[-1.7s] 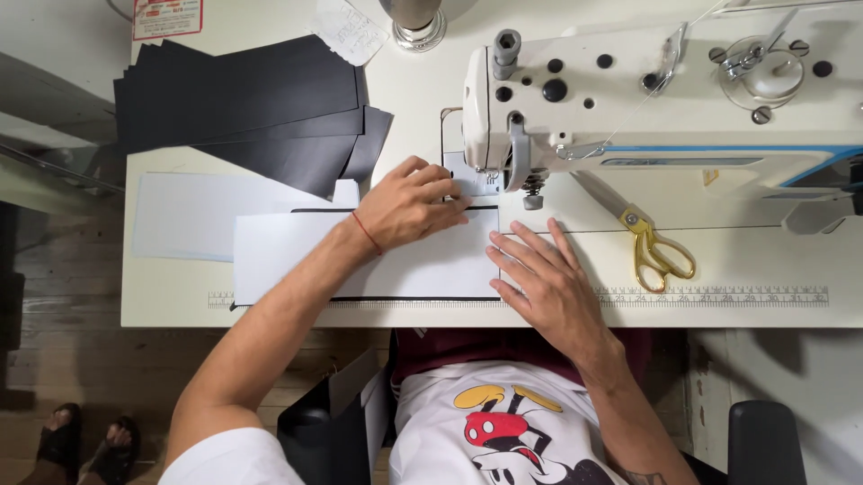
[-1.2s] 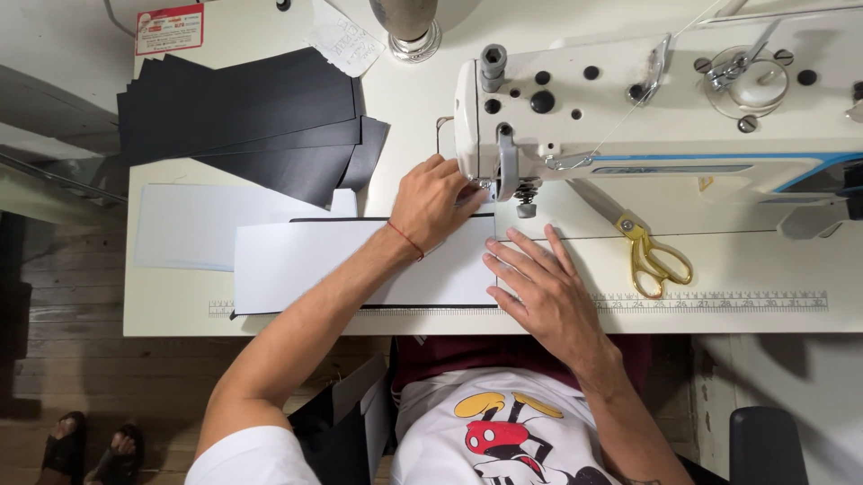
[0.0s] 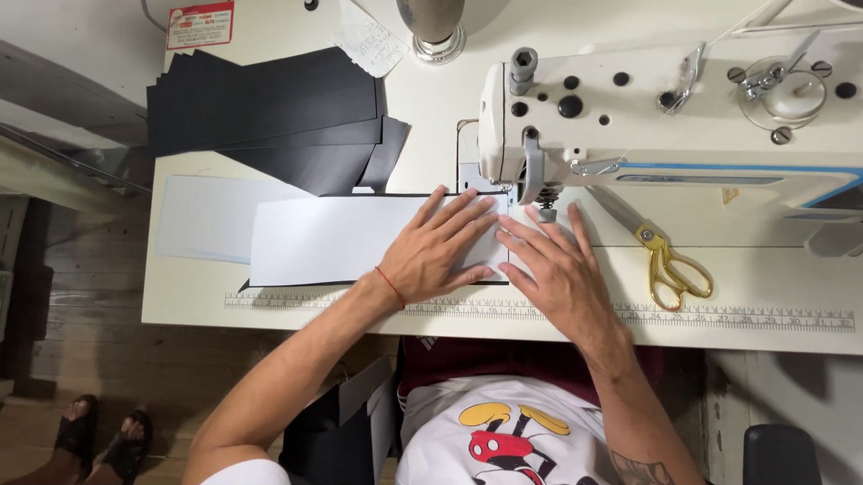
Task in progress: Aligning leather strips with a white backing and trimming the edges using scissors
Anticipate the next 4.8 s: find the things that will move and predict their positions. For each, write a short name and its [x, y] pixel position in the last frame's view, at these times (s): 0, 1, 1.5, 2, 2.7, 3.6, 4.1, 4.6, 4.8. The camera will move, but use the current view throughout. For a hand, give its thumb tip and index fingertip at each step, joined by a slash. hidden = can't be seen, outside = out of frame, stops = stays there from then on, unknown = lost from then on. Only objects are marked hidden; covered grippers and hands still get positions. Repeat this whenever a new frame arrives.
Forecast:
black leather strip with white backing: [378, 240] [381, 223] stops
left hand: [496, 274]/[498, 215] [496, 264]/[500, 199] [496, 270]/[502, 203] [496, 269]/[499, 201] [501, 261]/[500, 198] [496, 261]/[499, 192] stops
right hand: [497, 264]/[494, 233] [503, 249]/[500, 218] [500, 252]/[499, 222] [502, 253]/[500, 223] [570, 194]/[572, 194] [726, 246]/[796, 237] [732, 249]/[771, 233] [697, 256]/[728, 244] [538, 272]/[540, 249]

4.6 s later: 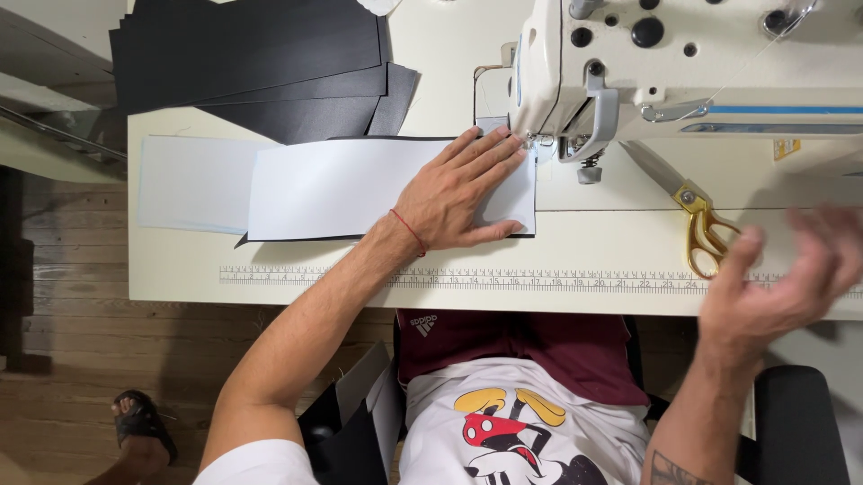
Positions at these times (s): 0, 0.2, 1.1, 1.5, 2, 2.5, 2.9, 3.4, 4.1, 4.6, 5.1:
black leather strip with white backing: [390, 189] [391, 187] [398, 167] [400, 157] [401, 146] [401, 135] [400, 128] [397, 117] [397, 101] [396, 99] [390, 105]
left hand: [523, 231]/[526, 151] [525, 229]/[523, 152] [524, 208]/[523, 142] [525, 197]/[514, 138] [525, 189]/[529, 122] [530, 183]/[534, 100] [529, 172]/[530, 98] [527, 162]/[528, 84] [518, 146]/[528, 62] stops
right hand: [759, 227]/[792, 213] [568, 245]/[571, 220] [535, 233]/[530, 218] [534, 228]/[533, 201] [534, 223]/[533, 191] [532, 219]/[534, 181] [535, 221]/[539, 176] [779, 208]/[862, 185] [770, 216]/outside [784, 214]/[845, 196] [789, 234]/[810, 217]

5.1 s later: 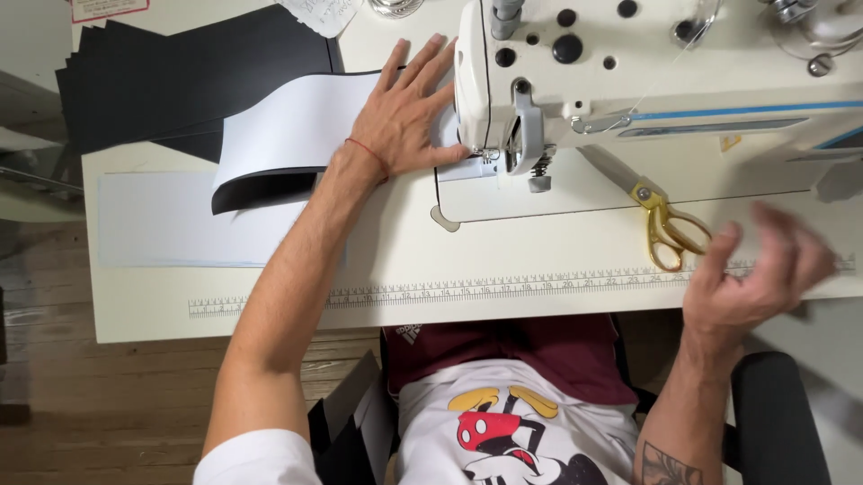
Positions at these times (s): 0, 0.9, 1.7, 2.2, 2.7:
black leather strip with white backing: [343, 124] [294, 186] [275, 217] [255, 226] [255, 226]
gold-handled scissors: [650, 199] [595, 268] [387, 194] [310, 222] [248, 132]
left hand: [476, 154]/[479, 70] [347, 88]/[313, 100] [292, 116]/[267, 120] [202, 89]/[195, 121] [211, 91]/[198, 124]
right hand: [738, 224]/[756, 205] [615, 316]/[613, 302] [408, 215]/[380, 230] [340, 235]/[318, 277] [252, 145]/[251, 180]

